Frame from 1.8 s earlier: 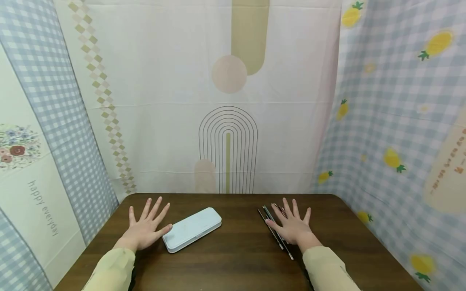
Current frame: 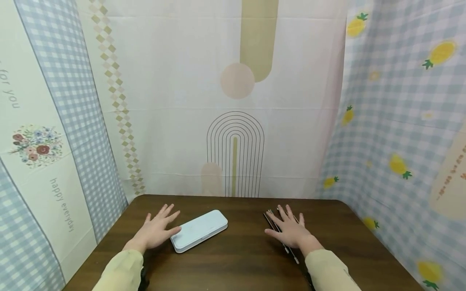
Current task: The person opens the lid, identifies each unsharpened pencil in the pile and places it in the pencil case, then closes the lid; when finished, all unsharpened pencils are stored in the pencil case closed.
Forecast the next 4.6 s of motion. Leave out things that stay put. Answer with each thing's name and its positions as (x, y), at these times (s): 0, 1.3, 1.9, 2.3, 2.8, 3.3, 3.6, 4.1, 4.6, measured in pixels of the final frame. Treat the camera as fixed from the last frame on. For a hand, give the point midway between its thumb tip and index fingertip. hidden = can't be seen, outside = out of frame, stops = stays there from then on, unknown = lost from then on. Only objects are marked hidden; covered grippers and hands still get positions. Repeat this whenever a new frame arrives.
pale blue pencil case: (199, 231) (209, 231) (220, 237) (217, 238) stops
left hand: (183, 218) (201, 235) (216, 238) stops
right hand: (268, 220) (230, 234) (233, 243) stops

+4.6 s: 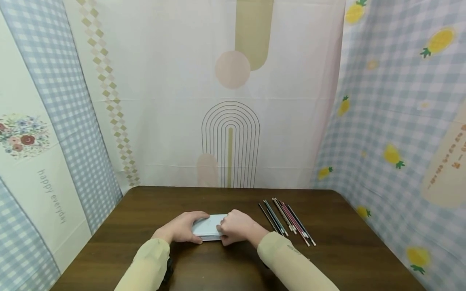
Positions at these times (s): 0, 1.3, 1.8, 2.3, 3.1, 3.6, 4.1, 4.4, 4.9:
pale blue pencil case: (210, 228) (218, 227) (218, 227) (218, 225) (219, 221) stops
left hand: (208, 228) (205, 222) (197, 220) (192, 212) (194, 207) (195, 211) (196, 215) stops
right hand: (227, 233) (238, 222) (242, 221) stops

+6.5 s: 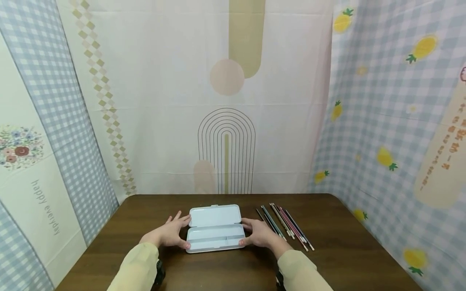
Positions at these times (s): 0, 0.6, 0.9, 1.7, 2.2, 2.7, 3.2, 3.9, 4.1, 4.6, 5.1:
dark gray pencil: (299, 230) (299, 230) (299, 230) (299, 230) (300, 229) (301, 228) (302, 228) (304, 227) (304, 227) (305, 225) (297, 220)
right hand: (241, 230) (247, 222) (268, 213) (305, 230) (306, 231) (310, 233) (310, 233) (312, 234) (312, 234) (313, 232) (305, 230)

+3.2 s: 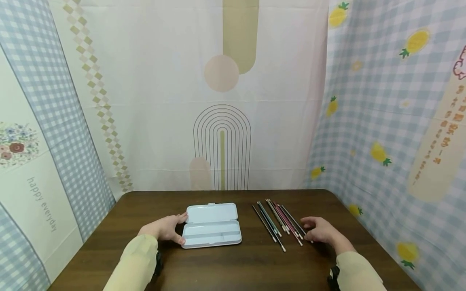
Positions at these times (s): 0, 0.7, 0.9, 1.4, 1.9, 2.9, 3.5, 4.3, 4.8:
dark gray pencil: (296, 224) (299, 223) (299, 223) (300, 221) (292, 216) (256, 210) (224, 215) (212, 226) (210, 230)
right hand: (305, 229) (307, 230) (307, 230) (308, 228) (300, 226) (267, 220) (241, 222) (230, 226) (227, 227)

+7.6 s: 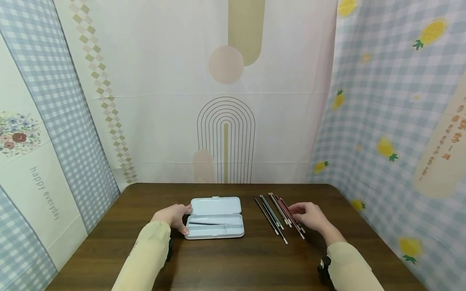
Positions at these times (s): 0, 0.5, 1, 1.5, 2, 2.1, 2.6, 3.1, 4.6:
red pencil: (291, 215) (291, 214) (292, 214) (292, 214) (292, 214) (292, 214) (290, 210) (290, 207) (250, 196)
right hand: (292, 213) (295, 219) (297, 221) (296, 221) (296, 221) (296, 220) (297, 219) (295, 215) (258, 208)

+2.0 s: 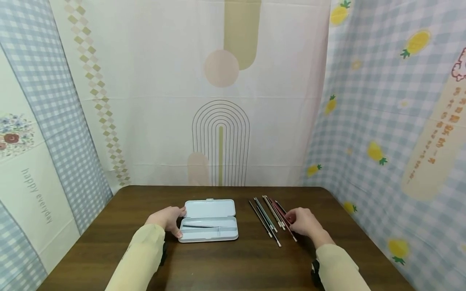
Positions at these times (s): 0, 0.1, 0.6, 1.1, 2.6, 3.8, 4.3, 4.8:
red pencil: (285, 216) (285, 216) (284, 213) (283, 209) (244, 198) (219, 208) (214, 211) (208, 220)
right hand: (290, 223) (290, 222) (290, 221) (289, 217) (252, 210) (231, 218) (229, 219) (227, 221)

